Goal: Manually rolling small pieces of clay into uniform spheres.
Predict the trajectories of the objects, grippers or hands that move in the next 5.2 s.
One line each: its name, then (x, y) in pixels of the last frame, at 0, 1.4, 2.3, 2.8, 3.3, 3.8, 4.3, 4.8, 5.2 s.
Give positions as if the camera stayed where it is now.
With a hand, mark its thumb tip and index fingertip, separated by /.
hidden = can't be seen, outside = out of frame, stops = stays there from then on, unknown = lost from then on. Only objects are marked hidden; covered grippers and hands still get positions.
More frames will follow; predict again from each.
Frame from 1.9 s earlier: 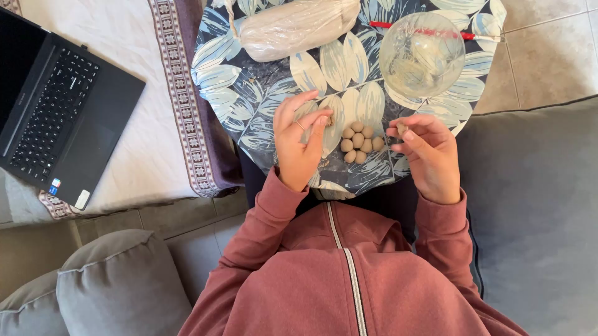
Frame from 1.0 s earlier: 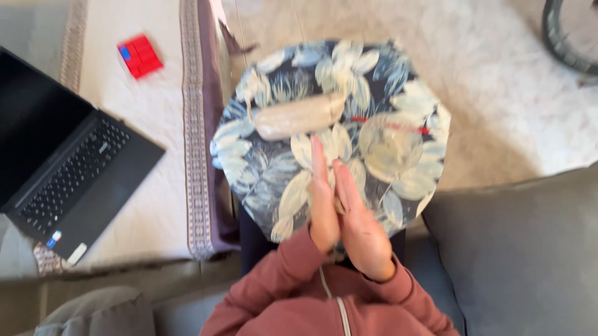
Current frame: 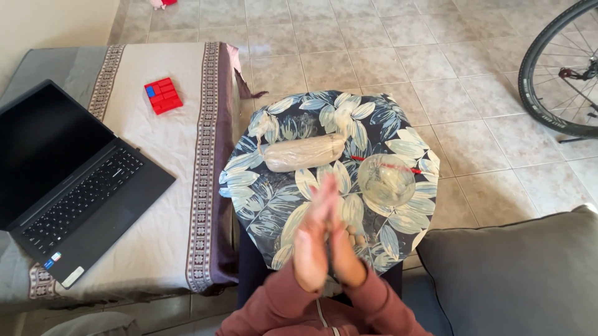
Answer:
left hand: (306, 225)/(333, 188) (369, 248)/(356, 203) (319, 227)/(322, 178) (365, 262)/(372, 210) (351, 271)/(340, 202) (366, 311)/(360, 234) (371, 250)/(363, 210) (341, 226)/(334, 181) (324, 214)/(326, 177)
right hand: (331, 226)/(328, 192) (382, 259)/(390, 200) (375, 264)/(365, 209) (379, 250)/(382, 198) (399, 226)/(414, 177) (414, 231)/(416, 187) (408, 202)/(419, 174) (381, 224)/(399, 182) (372, 255)/(377, 198)

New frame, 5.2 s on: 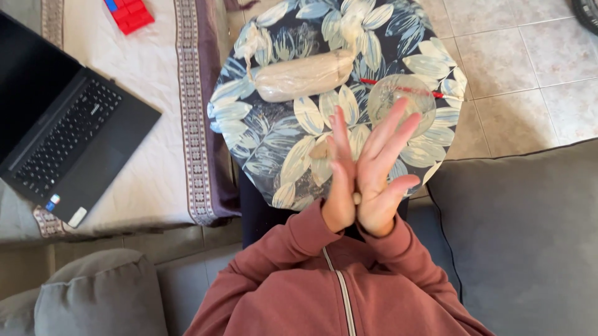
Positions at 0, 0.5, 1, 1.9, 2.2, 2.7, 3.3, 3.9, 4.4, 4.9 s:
small clay ball: (357, 198) hidden hidden (336, 194) (345, 174) (336, 185) (363, 176) (361, 179) (356, 179) (364, 178)
left hand: (331, 162)/(334, 114) (371, 197)/(314, 130) (335, 198)/(301, 119) (293, 147)/(315, 103) (308, 131)/(339, 106) (300, 135)/(326, 100) (356, 173)/(367, 171) (357, 175)/(363, 171) (351, 174)/(360, 166) (354, 173)/(362, 162)
right hand: (386, 210)/(397, 142) (376, 202)/(373, 139) (390, 221)/(390, 144) (381, 208)/(377, 130) (357, 169)/(359, 123) (329, 200)/(332, 173) (350, 179)/(364, 172) (347, 184)/(358, 168) (348, 178)/(354, 176) (349, 184)/(366, 165)

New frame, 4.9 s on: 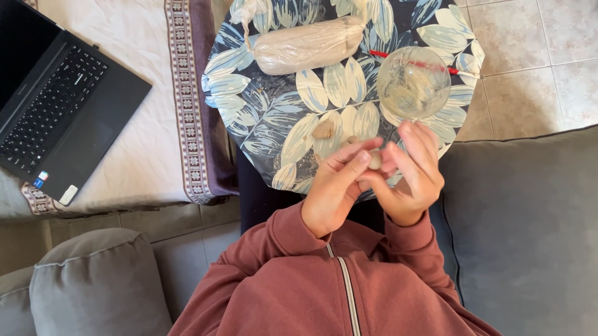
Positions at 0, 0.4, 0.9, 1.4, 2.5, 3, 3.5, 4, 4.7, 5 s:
small clay ball: (375, 161) (381, 148) (370, 146) hidden (373, 153) stops
rough clay lump: (323, 130) (323, 130) (323, 130) (323, 130) (323, 130) (323, 130) (323, 130) (323, 130) (333, 141) hidden
left hand: (363, 153)/(373, 140) (375, 172)/(357, 125) (376, 163)/(367, 129) (375, 161)/(367, 127) (357, 191)/(355, 129) (359, 191)/(360, 136) (353, 171)/(352, 142) (330, 146)/(333, 126) (340, 155)/(331, 119) (354, 178)/(356, 165)
right hand: (358, 168)/(379, 147) (374, 154)/(378, 138) (378, 147)/(369, 139) (378, 166)/(370, 137) (363, 177)/(375, 140) (365, 172)/(375, 142) (386, 171)/(381, 157) (393, 177)/(386, 156) (385, 164)/(396, 135) (345, 181)/(356, 152)

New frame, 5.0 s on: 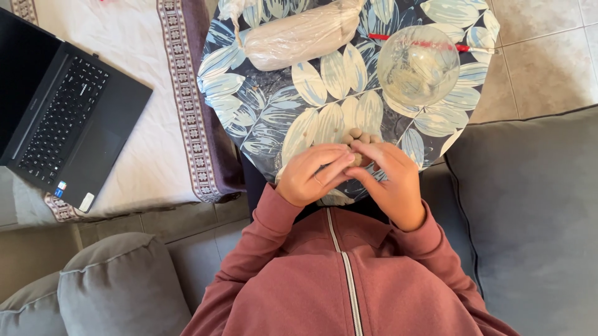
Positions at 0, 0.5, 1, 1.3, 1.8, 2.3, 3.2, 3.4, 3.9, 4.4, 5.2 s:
small clay ball: (376, 139) (376, 139) (376, 139) (376, 139) (376, 139) (376, 139) (376, 139) (376, 139) (376, 139) (381, 147) (376, 153)
rough clay lump: hidden hidden hidden (314, 152) (323, 140) (331, 128) stops
small rough clay piece: hidden hidden (356, 159) (393, 158) (411, 150) (413, 154) (400, 164) (399, 163) (397, 160) (401, 161) (396, 173)
left hand: (353, 168)/(354, 155) (348, 164)/(354, 150) (345, 159)/(351, 152) (321, 148)/(322, 140) (357, 172)/(352, 119) (367, 170)/(361, 115) (354, 176)/(356, 119) (355, 174)/(360, 129) (358, 186)/(359, 122) (356, 177)/(362, 130) (385, 182)/(359, 125)
right hand: (344, 171)/(355, 141) (346, 160)/(350, 153) (352, 163)/(356, 156) (390, 157)/(391, 155) (422, 152)/(415, 140) (427, 154)/(422, 149) (375, 167)/(384, 132) (377, 160)/(378, 136) (373, 168)/(380, 126) (378, 169)/(379, 141) (369, 181)/(377, 142)

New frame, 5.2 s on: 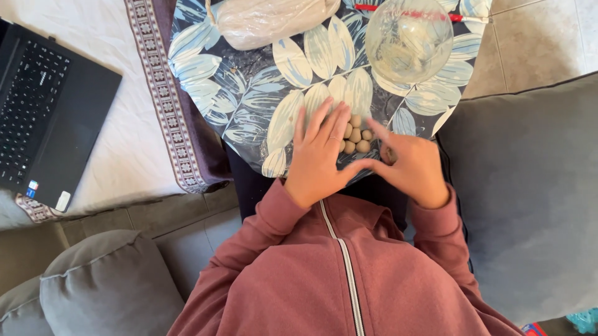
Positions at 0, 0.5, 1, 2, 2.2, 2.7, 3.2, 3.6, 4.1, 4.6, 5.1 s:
small clay ball: (367, 134) (370, 134) (383, 125) (378, 130) (369, 134) (370, 133) hidden hidden hidden hidden (380, 126)
small rough clay piece: (389, 154) (403, 143) (412, 140) (409, 143) (401, 147) (403, 147) (401, 140) (400, 134) (398, 127) hidden hidden
small clay ball: hidden hidden hidden (340, 132) (340, 131) (339, 127) (338, 123) (336, 123) (327, 118) (328, 119) (330, 126)
small clay ball: (355, 120) (355, 120) (355, 120) (355, 120) (355, 120) (355, 120) (355, 120) (357, 122) (367, 124) (361, 123) (361, 123)
left hand: (377, 164)/(349, 105) (371, 150)/(350, 104) (363, 158)/(353, 112) (350, 141)/(346, 121) (359, 146)/(355, 137) (357, 144)/(356, 135) (325, 123)/(345, 111) (330, 125)/(339, 116) (328, 122)/(330, 111) (326, 122)/(329, 111) (331, 128)/(335, 116)
right hand: (361, 164)/(368, 122) (374, 140)/(371, 126) (387, 133)/(388, 121) (379, 140)/(383, 129) (373, 144)/(376, 132) (373, 142)/(376, 128) (379, 120)/(362, 110) (375, 123)/(356, 112) (376, 128)/(370, 114) (372, 128)/(369, 96) (383, 152)/(373, 133)

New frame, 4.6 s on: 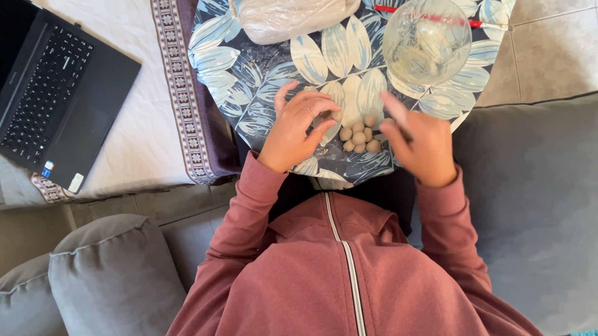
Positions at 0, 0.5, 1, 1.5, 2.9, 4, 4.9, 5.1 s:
small clay ball: hidden (389, 124) (389, 124) (390, 123) (399, 125) (360, 108) (361, 105) (360, 102)
small clay ball: (336, 115) (339, 122) (339, 123) (337, 122) (335, 121) (344, 110) stops
left hand: (335, 118)/(338, 107) (339, 124)/(344, 112) (341, 126)/(343, 117) (344, 125)/(339, 116) (343, 125)/(344, 111) (349, 116)/(348, 101) (348, 113)/(359, 94) (347, 114)/(356, 96)
right hand: (381, 126)/(380, 93) (390, 150)/(381, 131) (425, 121)/(415, 106) (393, 127)/(393, 110) (390, 125)/(395, 115) (362, 106)/(358, 100) (377, 105)/(358, 99) (380, 119)/(362, 105)

